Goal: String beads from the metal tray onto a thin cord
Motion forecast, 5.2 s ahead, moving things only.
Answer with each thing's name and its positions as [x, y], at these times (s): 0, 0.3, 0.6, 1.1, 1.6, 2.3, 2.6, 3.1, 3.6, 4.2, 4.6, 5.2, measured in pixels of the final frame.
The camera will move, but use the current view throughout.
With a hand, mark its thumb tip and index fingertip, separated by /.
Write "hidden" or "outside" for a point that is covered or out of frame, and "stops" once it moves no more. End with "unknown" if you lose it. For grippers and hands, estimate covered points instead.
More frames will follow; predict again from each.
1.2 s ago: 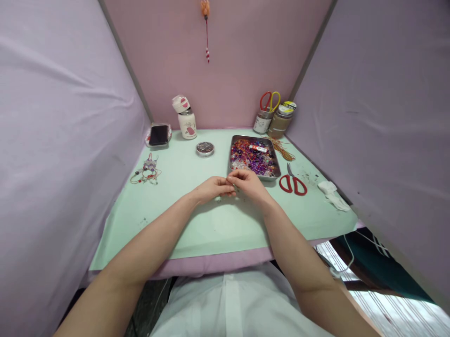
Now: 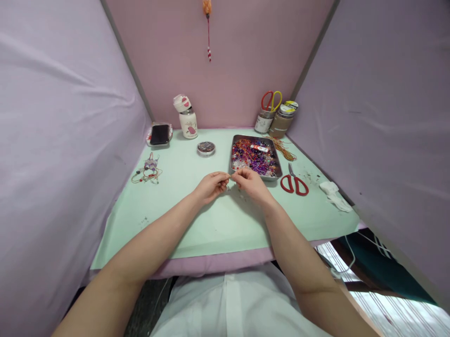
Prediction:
left hand: [231, 177]/[228, 180] [232, 178]/[229, 180] [232, 182]/[230, 182] [233, 179]/[230, 181] [234, 186]/[232, 188] [233, 189]/[232, 192] [234, 191]/[231, 194] [232, 189]/[231, 192] [232, 189]/[232, 190] [233, 186]/[233, 188] [232, 180]/[230, 181] [231, 177]/[229, 179]
right hand: [232, 175]/[236, 180] [232, 177]/[236, 181] [232, 178]/[237, 183] [232, 178]/[236, 182] [234, 175]/[229, 175] [234, 179]/[232, 182] [234, 182]/[232, 185] [235, 183]/[235, 187] [235, 182]/[240, 185] [234, 184]/[240, 186] [236, 178]/[234, 180] [232, 181]/[236, 183]

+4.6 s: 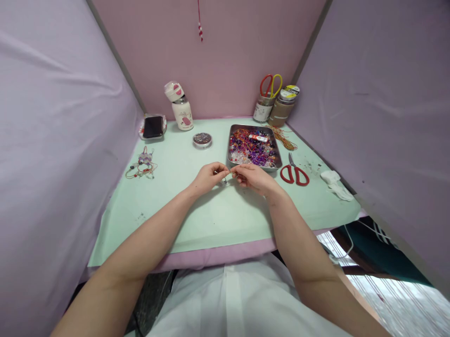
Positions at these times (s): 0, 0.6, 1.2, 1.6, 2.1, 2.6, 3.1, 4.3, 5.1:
right hand: [233, 170]/[231, 172] [229, 174]/[234, 176] [227, 181]/[230, 183] [227, 181]/[230, 182] [233, 166]/[233, 169] [233, 166]/[233, 168] [227, 171]/[229, 174] [229, 168]/[230, 165] [229, 168]/[229, 168]

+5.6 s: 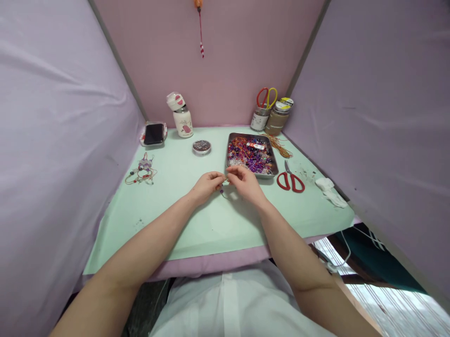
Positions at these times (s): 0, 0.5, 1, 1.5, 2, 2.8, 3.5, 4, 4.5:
left hand: [227, 179]/[226, 181] [227, 183]/[227, 184] [230, 187]/[227, 189] [232, 188]/[227, 191] [232, 187]/[229, 188] [231, 185]/[227, 186] [228, 176]/[226, 178] stops
right hand: [229, 175]/[227, 171] [228, 177]/[227, 180] [227, 177]/[227, 179] [226, 177]/[226, 180] [226, 176]/[226, 179] [226, 173]/[227, 176] [228, 174]/[231, 177] stops

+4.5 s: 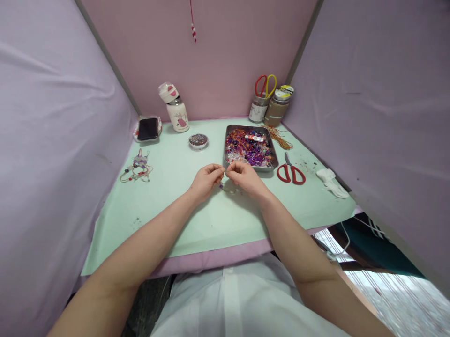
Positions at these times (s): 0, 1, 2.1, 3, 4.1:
left hand: [226, 170]/[224, 172] [228, 171]/[224, 172] [228, 181]/[226, 182] [227, 178]/[226, 179] [224, 167]/[221, 168]

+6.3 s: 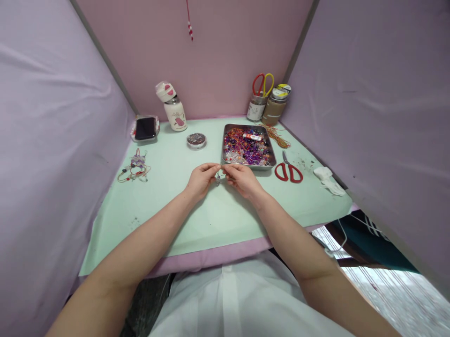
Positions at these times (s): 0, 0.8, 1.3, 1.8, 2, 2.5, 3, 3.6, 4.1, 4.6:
thin beaded cord: [220, 175] [220, 178] [221, 178] [223, 179] [224, 179] stops
left hand: [222, 166]/[220, 167] [224, 167]/[221, 169] [222, 166]/[219, 168] [222, 170]/[222, 171] [223, 170]/[222, 171] [227, 175]/[225, 177] [230, 181]/[229, 183] [228, 177]/[227, 178] [224, 168]/[222, 170] [224, 167]/[222, 169]

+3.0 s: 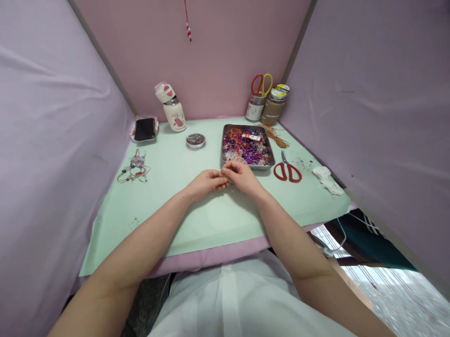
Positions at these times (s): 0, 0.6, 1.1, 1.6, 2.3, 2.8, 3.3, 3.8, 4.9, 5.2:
thin beaded cord: [227, 183] [227, 181] [225, 180] [226, 181] [227, 185] [224, 183] [221, 179] stops
left hand: [229, 181]/[228, 183] [227, 177]/[226, 178] [223, 168]/[221, 170] [223, 167]/[221, 169] [224, 168]/[222, 170] [221, 167]/[220, 169] [221, 167]/[220, 170] [219, 167]/[215, 165] [220, 168]/[218, 171] [220, 169]/[219, 171]

